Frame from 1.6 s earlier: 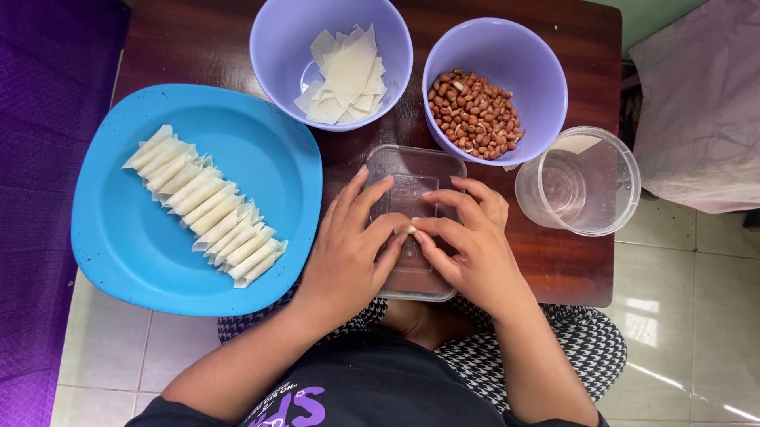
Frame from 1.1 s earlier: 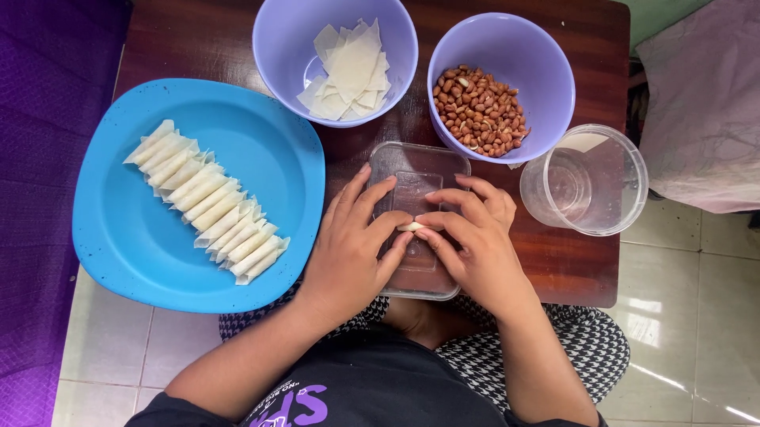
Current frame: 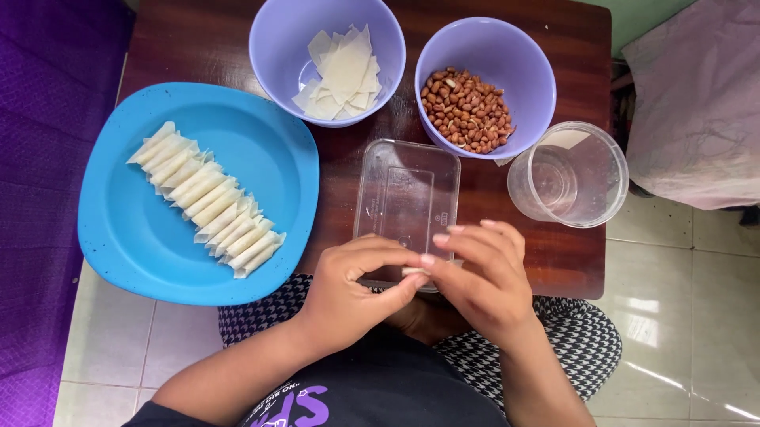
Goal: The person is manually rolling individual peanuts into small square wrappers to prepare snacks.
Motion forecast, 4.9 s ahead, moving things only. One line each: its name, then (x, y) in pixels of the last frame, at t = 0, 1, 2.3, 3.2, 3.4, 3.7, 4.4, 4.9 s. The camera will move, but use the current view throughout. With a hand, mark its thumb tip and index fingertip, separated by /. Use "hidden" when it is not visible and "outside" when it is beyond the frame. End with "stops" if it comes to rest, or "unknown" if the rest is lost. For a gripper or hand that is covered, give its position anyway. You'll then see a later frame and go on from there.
rolled white wrapper snack: (414, 272) (369, 298) (175, 151) (192, 170) (190, 170) (189, 173) (185, 165) (173, 165)
left hand: (424, 277)/(427, 260) (355, 318)/(356, 296) (125, 157)/(122, 144) (147, 173)/(148, 169) (150, 173)/(148, 168) (144, 176)/(145, 173) (145, 174)/(138, 169) (288, 109)/(280, 102)
right hand: (429, 269)/(424, 260) (367, 308)/(358, 292) (144, 142)/(140, 139) (167, 161)/(174, 162) (170, 164)/(173, 161) (168, 165)/(169, 164) (161, 160)/(148, 151) (355, 82)/(332, 64)

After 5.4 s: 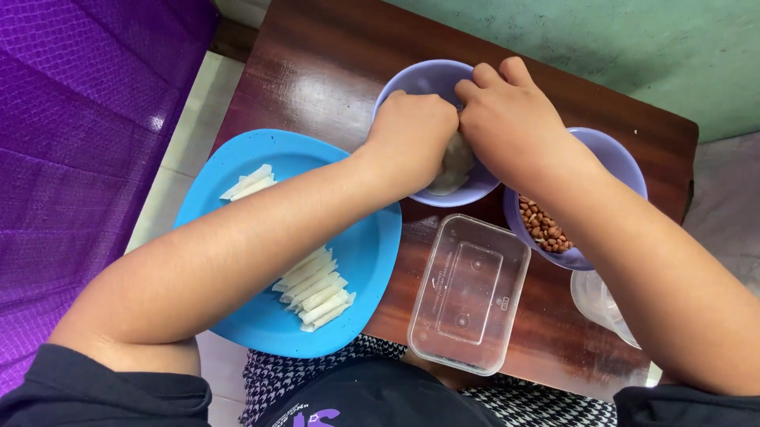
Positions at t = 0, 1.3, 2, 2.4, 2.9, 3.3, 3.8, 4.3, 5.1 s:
white triangular wrapper sheet: (456, 154) (506, 254) (489, 303) (473, 292) (471, 283) (475, 285) (474, 292) stops
left hand: (433, 147)/(435, 153) (469, 249)/(484, 246) (468, 316)/(493, 306) (471, 313)/(481, 284) (467, 312)/(471, 294) (492, 354)/(507, 319) (558, 217)/(548, 210) (533, 192)/(539, 212) (517, 182)/(525, 202)
right hand: (488, 118)/(486, 137) (545, 273)/(561, 259) (496, 343)/(492, 331) (481, 321)/(477, 304) (472, 326)/(472, 313) (500, 339)/(500, 330) (580, 260)/(584, 204) (591, 236)/(579, 209) (602, 221)/(588, 202)

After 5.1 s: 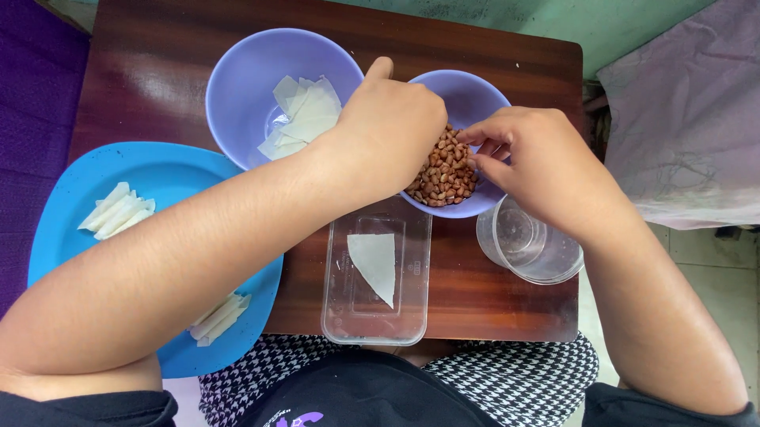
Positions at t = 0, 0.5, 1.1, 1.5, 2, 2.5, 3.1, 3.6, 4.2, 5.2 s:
left hand: (393, 138)/(404, 157) (397, 128)/(391, 148) (419, 150)/(406, 165) (393, 139)/(396, 143) (388, 132)/(392, 140) (401, 133)/(408, 123) (402, 146)/(402, 134) (397, 123)/(406, 120) (381, 292)/(387, 279) (364, 284)/(379, 279)
right hand: (475, 158)/(460, 142) (494, 158)/(463, 137) (448, 173)/(425, 152) (481, 156)/(455, 127) (475, 157)/(452, 140) (428, 144)/(450, 153) (414, 150)/(430, 158) (433, 140)/(430, 132) (389, 293)/(389, 289) (380, 299)/(379, 289)

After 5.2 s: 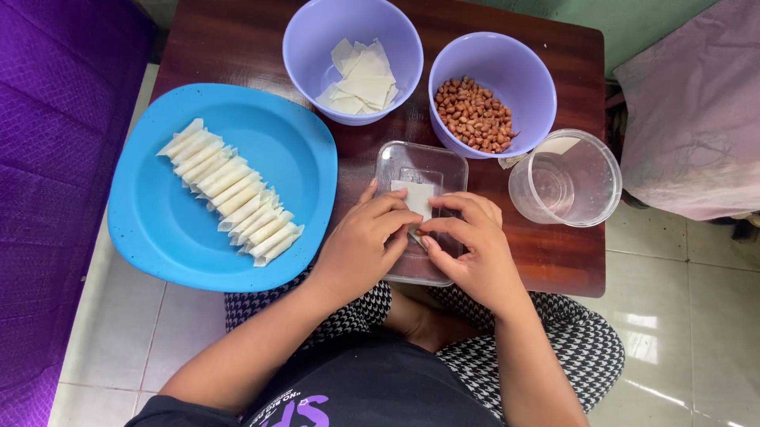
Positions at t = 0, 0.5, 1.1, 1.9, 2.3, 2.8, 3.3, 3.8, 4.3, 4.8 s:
left hand: (406, 227)/(421, 221) (400, 224)/(426, 208) (411, 237)/(421, 220) (410, 233)/(412, 228) (413, 235)/(410, 231) (417, 237)/(410, 234) (416, 238)/(407, 235) (416, 235)/(407, 233) stops
right hand: (421, 239)/(422, 228) (418, 249)/(418, 229) (417, 247)/(417, 229) (418, 245)/(416, 230) (420, 240)/(418, 233) (421, 235)/(418, 230) (421, 229)/(425, 199) (426, 238)/(423, 231) stops

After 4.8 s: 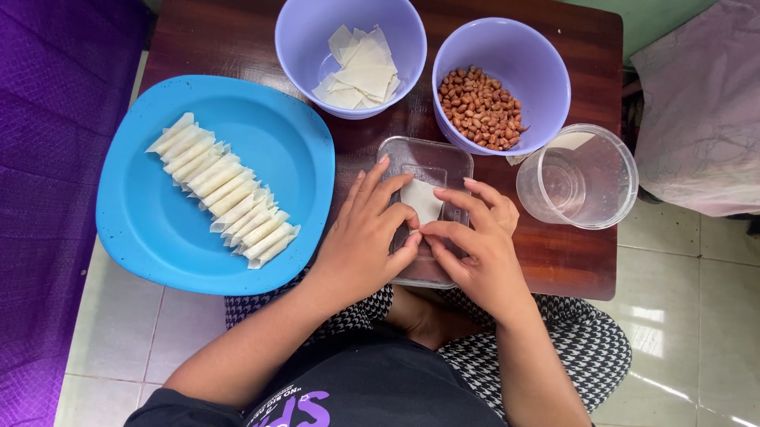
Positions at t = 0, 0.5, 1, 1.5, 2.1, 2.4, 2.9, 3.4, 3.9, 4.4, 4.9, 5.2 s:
left hand: (416, 236)/(409, 228) (413, 234)/(406, 227) (416, 231)/(409, 223) (415, 230)/(409, 219) (416, 233)/(413, 210) (417, 232)/(412, 219) (419, 228)/(412, 219) (416, 226)/(410, 215) (411, 219)/(403, 211) (416, 226)/(410, 218) stops
right hand: (429, 237)/(423, 231) (426, 232)/(424, 226) (425, 227)/(421, 223) (425, 229)/(421, 222) (427, 229)/(427, 223) (427, 222)/(425, 217) (429, 224)/(425, 219) (427, 220)/(423, 212) (426, 224)/(424, 217) stops

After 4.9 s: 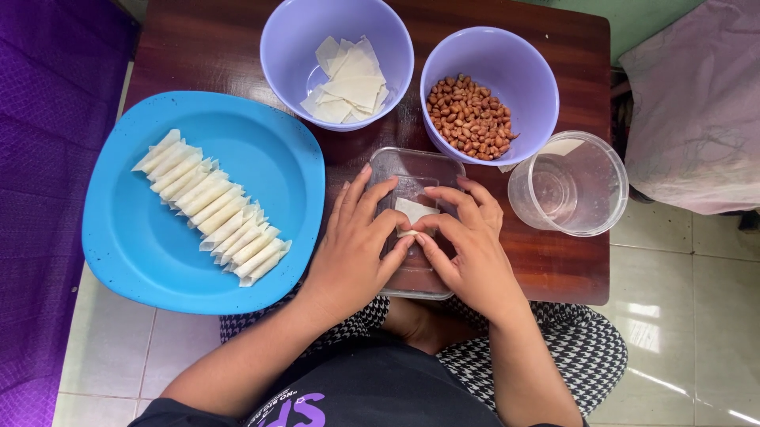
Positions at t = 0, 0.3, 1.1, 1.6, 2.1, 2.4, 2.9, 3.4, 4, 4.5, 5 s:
left hand: (411, 240)/(401, 230) (410, 239)/(402, 231) (406, 233)/(402, 219) (408, 234)/(401, 228) (406, 236)/(400, 227) (407, 236)/(399, 230) (408, 237)/(397, 226) (408, 238)/(400, 221) (405, 233)/(397, 224) (413, 241)/(417, 230) (412, 240)/(416, 231)
right hand: (416, 238)/(415, 231) (417, 237)/(414, 227) (420, 231)/(415, 223) (417, 235)/(413, 218) (417, 230)/(415, 225) (416, 237)/(415, 222) (419, 233)/(416, 228) (418, 233)/(414, 226) (420, 232)/(416, 224) (421, 234)/(415, 222) (498, 246)/(482, 220)

